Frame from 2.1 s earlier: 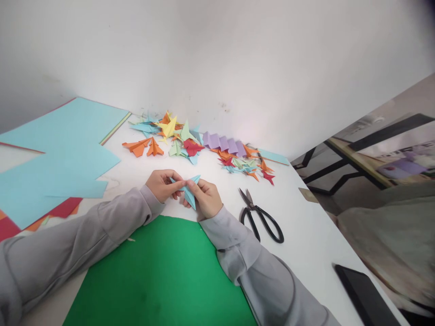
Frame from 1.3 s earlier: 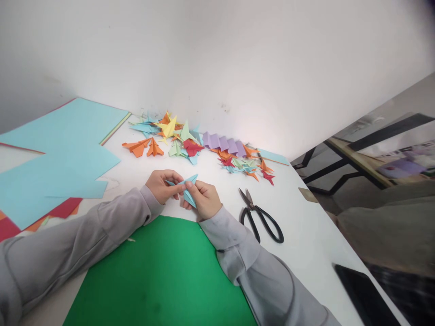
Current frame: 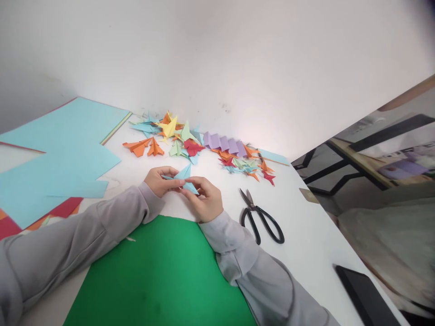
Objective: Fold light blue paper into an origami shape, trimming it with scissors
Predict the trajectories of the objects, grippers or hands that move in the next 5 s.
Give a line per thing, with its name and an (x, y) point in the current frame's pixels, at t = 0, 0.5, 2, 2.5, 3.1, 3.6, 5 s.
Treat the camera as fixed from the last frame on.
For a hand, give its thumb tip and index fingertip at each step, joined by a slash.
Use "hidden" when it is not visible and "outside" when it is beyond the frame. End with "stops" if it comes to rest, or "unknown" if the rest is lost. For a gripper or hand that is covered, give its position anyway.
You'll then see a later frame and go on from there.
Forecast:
right hand: (182, 189)/(185, 182) (185, 189)/(186, 185) (197, 183)/(190, 173) (189, 185)/(189, 176) (190, 184)/(190, 176) (195, 184)/(189, 176) (194, 184)/(190, 179)

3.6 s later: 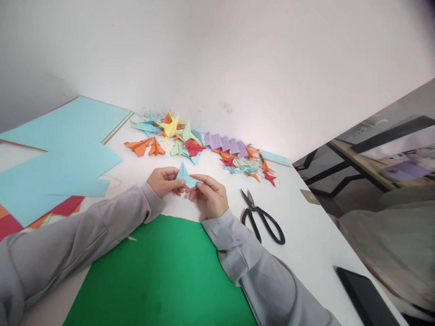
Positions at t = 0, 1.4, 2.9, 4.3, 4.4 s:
right hand: (196, 184)/(190, 176) (195, 184)/(191, 179) (190, 182)/(191, 184) (192, 179)/(191, 187) (192, 179)/(192, 187)

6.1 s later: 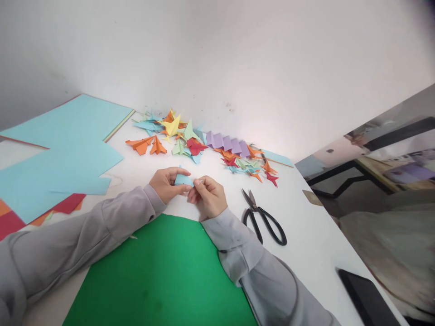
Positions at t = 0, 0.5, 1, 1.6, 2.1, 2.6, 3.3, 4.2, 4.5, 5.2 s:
light blue origami piece: (184, 179) (192, 175) (189, 175) (195, 176) (196, 177) (195, 177) (195, 177) (189, 174) (187, 172) (183, 172)
left hand: (194, 189)/(190, 175) (194, 184)/(185, 164) (195, 193)/(190, 179) (192, 190)/(188, 172) (195, 192)/(187, 174) (197, 195)/(187, 174) (194, 187)/(185, 173) (192, 184)/(184, 177) (191, 182)/(185, 180) (192, 178)/(186, 177)
right hand: (194, 178)/(194, 188) (193, 178)/(194, 185) (192, 178)/(193, 186) (191, 179)/(195, 193) (189, 181)/(194, 195) (189, 182)/(194, 197) (189, 182)/(194, 195) (185, 187)/(185, 191) (186, 186)/(183, 192) (194, 177)/(192, 191)

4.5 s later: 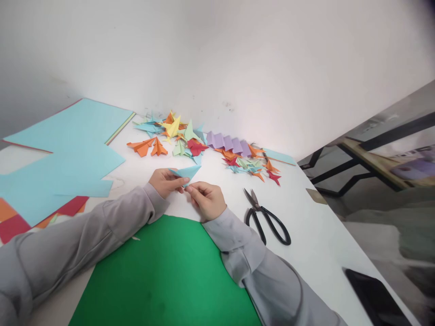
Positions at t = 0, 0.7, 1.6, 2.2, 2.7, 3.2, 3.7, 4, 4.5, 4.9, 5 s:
light blue origami piece: (188, 173) (184, 173) (183, 174) (186, 175) (182, 183) (182, 181) stops
left hand: (192, 182)/(186, 181) (193, 179)/(186, 178) (194, 182)/(188, 181) (188, 174)/(185, 171) (196, 185)/(188, 183) (196, 181)/(185, 179) (195, 180)/(185, 178) (195, 180)/(185, 177) (195, 181)/(185, 178) (196, 186)/(188, 180) (195, 186)/(188, 180)
right hand: (187, 187)/(184, 193) (194, 177)/(193, 192) (199, 181)/(193, 181) (193, 182)/(195, 186) (191, 188)/(194, 190) (186, 187)/(188, 192) (188, 185)/(191, 193) (189, 181)/(191, 194) (186, 186)/(192, 193) stops

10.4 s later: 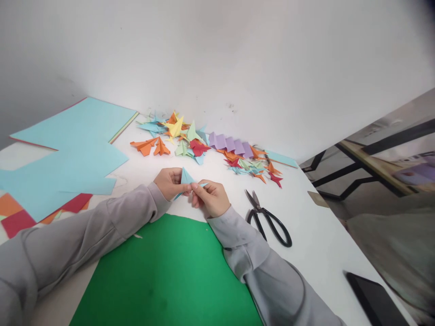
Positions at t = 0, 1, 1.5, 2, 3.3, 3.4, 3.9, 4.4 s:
light blue origami piece: (187, 179) (190, 178) (197, 179) (196, 178) (196, 179) (196, 179) (201, 181) (200, 181)
left hand: (200, 189)/(192, 183) (199, 185)/(191, 181) (200, 186)/(193, 180) (196, 193)/(190, 179) (199, 198)/(190, 181) (198, 198)/(188, 183) (200, 186)/(197, 184) (201, 186)/(195, 184)
right hand: (192, 183)/(193, 195) (194, 180)/(196, 195) (198, 178)/(199, 189) (193, 183)/(199, 184) (192, 181)/(196, 186) (192, 182)/(197, 186) stops

